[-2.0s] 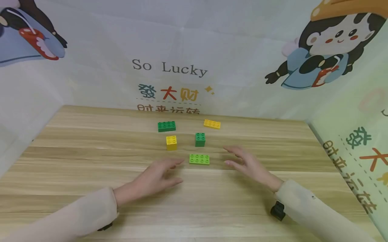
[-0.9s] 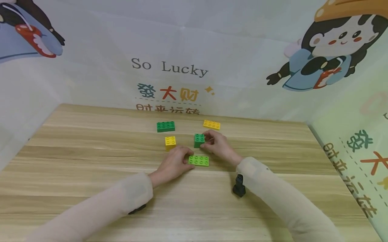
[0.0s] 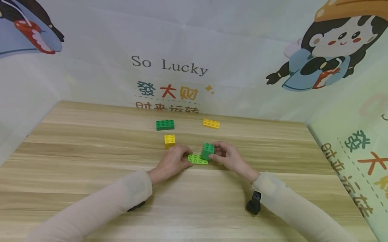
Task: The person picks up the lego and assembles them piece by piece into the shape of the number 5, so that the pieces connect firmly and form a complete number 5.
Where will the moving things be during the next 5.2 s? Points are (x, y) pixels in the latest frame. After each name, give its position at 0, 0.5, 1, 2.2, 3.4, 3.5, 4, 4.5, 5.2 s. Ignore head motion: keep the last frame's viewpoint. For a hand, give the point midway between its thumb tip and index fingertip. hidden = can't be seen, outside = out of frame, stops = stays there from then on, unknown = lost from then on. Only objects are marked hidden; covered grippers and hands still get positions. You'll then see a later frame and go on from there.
left hand: (188, 157) (188, 157) (188, 156) (189, 157) (188, 156) (188, 157) (183, 140) (162, 124) (161, 123)

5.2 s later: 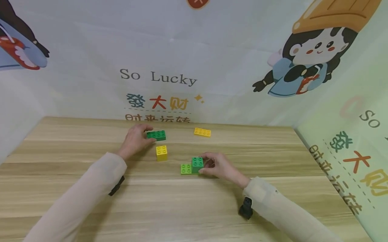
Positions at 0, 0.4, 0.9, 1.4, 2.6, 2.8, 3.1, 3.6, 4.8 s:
long dark green brick: (156, 136) (157, 136) (156, 136) (154, 133) (191, 157) stops
left hand: (153, 133) (154, 133) (154, 134) (153, 132) (188, 154) stops

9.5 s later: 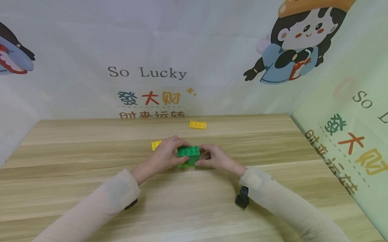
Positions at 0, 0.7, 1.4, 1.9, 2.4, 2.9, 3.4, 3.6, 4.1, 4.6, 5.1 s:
yellow square brick: (156, 145) (156, 145) (156, 145) (158, 148) (160, 147) (172, 141) (180, 144) (182, 144) (184, 145) stops
left hand: (186, 151) (179, 147) (150, 142) (154, 145) (157, 144) (167, 139) (175, 141) (177, 142) (179, 143) stops

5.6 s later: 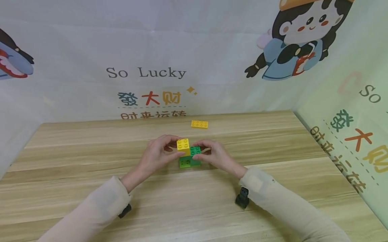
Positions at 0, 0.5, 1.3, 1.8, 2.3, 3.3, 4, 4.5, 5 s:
right hand: (189, 149) (189, 149) (189, 149) (189, 149) (189, 149) (189, 150) (189, 149) (191, 145) (202, 128)

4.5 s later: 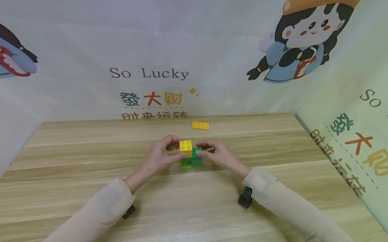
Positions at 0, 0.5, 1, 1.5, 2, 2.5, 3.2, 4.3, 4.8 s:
flat yellow lego plate: (201, 125) (201, 125) (200, 127) (200, 127) (200, 127) (199, 128) (205, 130) (198, 142) (195, 144)
right hand: (192, 146) (203, 129) (201, 126) (196, 127) (195, 127) (196, 127) (200, 131) (195, 145) (193, 146)

